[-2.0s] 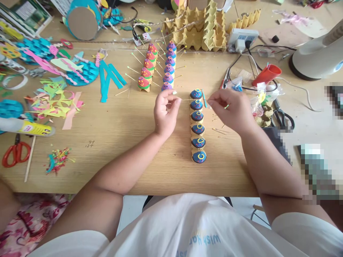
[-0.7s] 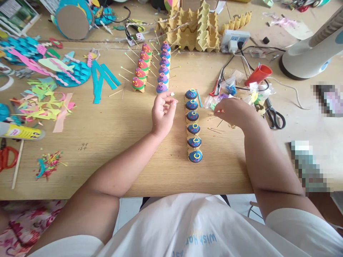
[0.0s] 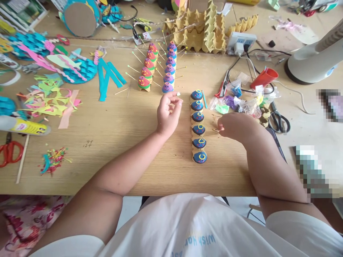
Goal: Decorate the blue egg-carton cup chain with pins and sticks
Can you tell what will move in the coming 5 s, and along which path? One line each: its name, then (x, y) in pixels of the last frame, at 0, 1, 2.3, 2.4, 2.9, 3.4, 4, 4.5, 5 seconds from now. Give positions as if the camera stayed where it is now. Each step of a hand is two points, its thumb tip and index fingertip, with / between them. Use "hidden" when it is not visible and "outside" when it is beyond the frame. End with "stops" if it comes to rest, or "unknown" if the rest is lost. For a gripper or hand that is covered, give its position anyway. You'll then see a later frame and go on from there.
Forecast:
thin wooden toothpick: hidden hidden (193, 109) (193, 109) (207, 106) hidden hidden (204, 105) (194, 107)
small pale green clay piece: (178, 94) (183, 97) (189, 105) (189, 105) (178, 94) (180, 97) (181, 97) (186, 100) (186, 100)
left hand: (181, 101)/(178, 94) (184, 101)/(183, 98) (192, 109)/(190, 101) (191, 109)/(189, 101) (182, 102)/(178, 96) (182, 102)/(180, 98) (183, 101)/(181, 98) (189, 105)/(186, 99) (191, 106)/(186, 100)
right hand: (224, 129)/(221, 131) (224, 121)/(222, 121) (199, 113)/(197, 115) (199, 113)/(198, 115) (211, 106)/(209, 108) (222, 116)/(220, 115) (229, 138)/(229, 140) (209, 107)/(207, 108) (199, 111)/(196, 112)

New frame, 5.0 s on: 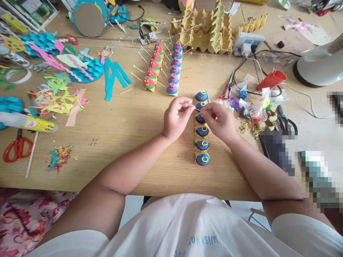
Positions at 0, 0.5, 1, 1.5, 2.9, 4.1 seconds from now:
thin wooden toothpick: (198, 109) (269, 70) (282, 67) (214, 105) (207, 109) (204, 111)
small pale green clay piece: (190, 102) (182, 95) (187, 103) (191, 105) stops
left hand: (195, 108)/(191, 101) (184, 102)/(180, 96) (190, 104)/(185, 105) (197, 107)/(191, 107) (190, 102)/(189, 106) (193, 105)/(191, 104)
right hand: (203, 113)/(200, 114) (272, 72)/(258, 79) (281, 72)/(263, 76) (219, 106)/(216, 110) (210, 111)/(209, 114) (209, 112)/(206, 114)

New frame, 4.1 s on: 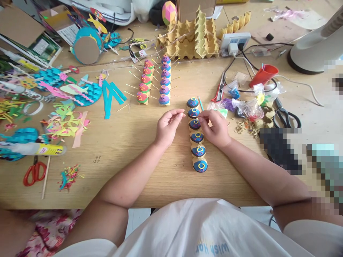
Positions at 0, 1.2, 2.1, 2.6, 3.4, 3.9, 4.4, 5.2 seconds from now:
small pale green clay piece: (183, 114) (188, 117) (191, 121) (191, 121) (188, 118) (187, 117) (185, 117) (189, 119)
left hand: (183, 113)/(182, 111) (186, 117)/(187, 116) (192, 122)/(192, 122) (193, 123)/(191, 124) (187, 117)/(189, 118) (185, 116)/(188, 119) (187, 116)/(188, 120) (191, 119)/(189, 119)
right hand: (199, 117)/(198, 120) (202, 118)/(193, 117) (192, 125)/(190, 121) (193, 125)/(190, 124) (194, 123)/(192, 122) (191, 126)/(195, 125) (191, 133)/(192, 133) (194, 129)/(195, 131)

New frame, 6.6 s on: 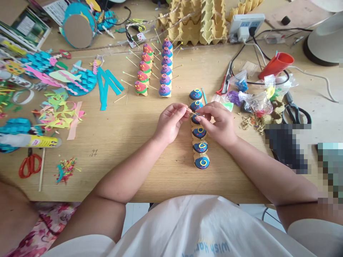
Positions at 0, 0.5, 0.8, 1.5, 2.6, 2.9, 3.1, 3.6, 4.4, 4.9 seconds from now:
left hand: (188, 108)/(185, 108) (184, 106)/(185, 108) (187, 107)/(184, 110) (186, 107)/(185, 107) (180, 104)/(185, 104) (184, 105)/(187, 110) (187, 109)/(186, 109) (179, 99)/(179, 106) (186, 107)/(186, 104) (187, 105)/(184, 111)
right hand: (193, 118)/(194, 114) (199, 112)/(199, 116) (198, 113)/(198, 117) stops

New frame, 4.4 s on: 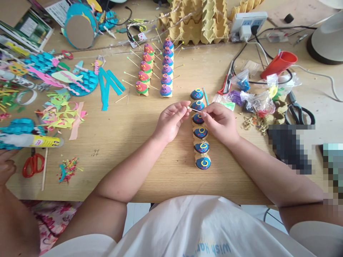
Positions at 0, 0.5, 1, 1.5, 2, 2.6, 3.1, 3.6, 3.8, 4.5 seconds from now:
thin wooden toothpick: (195, 111) (195, 113) (195, 112) (194, 112) (195, 111) (198, 107) (204, 104) (194, 115) (194, 116) (197, 107)
small pale green clay piece: (189, 108) (189, 113) (189, 111) (186, 109) (186, 108) (192, 104) (198, 103) (188, 117) (188, 117) (191, 107)
left hand: (187, 107)/(187, 104) (189, 106)/(185, 111) (189, 109)/(186, 110) (183, 101)/(182, 106) (184, 103)/(183, 111) (190, 109)/(187, 111) (194, 113)/(193, 114) (200, 119)/(200, 118) (199, 120)/(199, 120) (189, 107)/(189, 108)
right hand: (200, 113)/(200, 117) (199, 115)/(199, 119) (199, 114)/(200, 120) (200, 114)/(201, 120) (201, 112)/(201, 120) (204, 109)/(200, 116) (207, 105)/(204, 107) (198, 116)/(196, 119) (198, 117)/(196, 120) (203, 109)/(200, 110)

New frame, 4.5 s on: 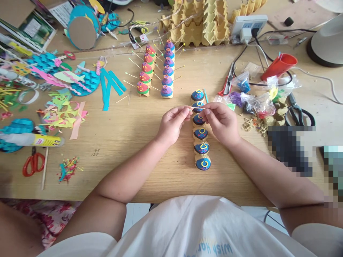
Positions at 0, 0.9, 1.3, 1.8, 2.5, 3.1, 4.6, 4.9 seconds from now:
right hand: (204, 110)/(201, 111) (202, 111)/(198, 112) (201, 113)/(198, 114) (198, 116)/(196, 115) (199, 113)/(200, 116) (198, 116)/(199, 118) (195, 117)/(197, 120) (198, 114)/(201, 118)

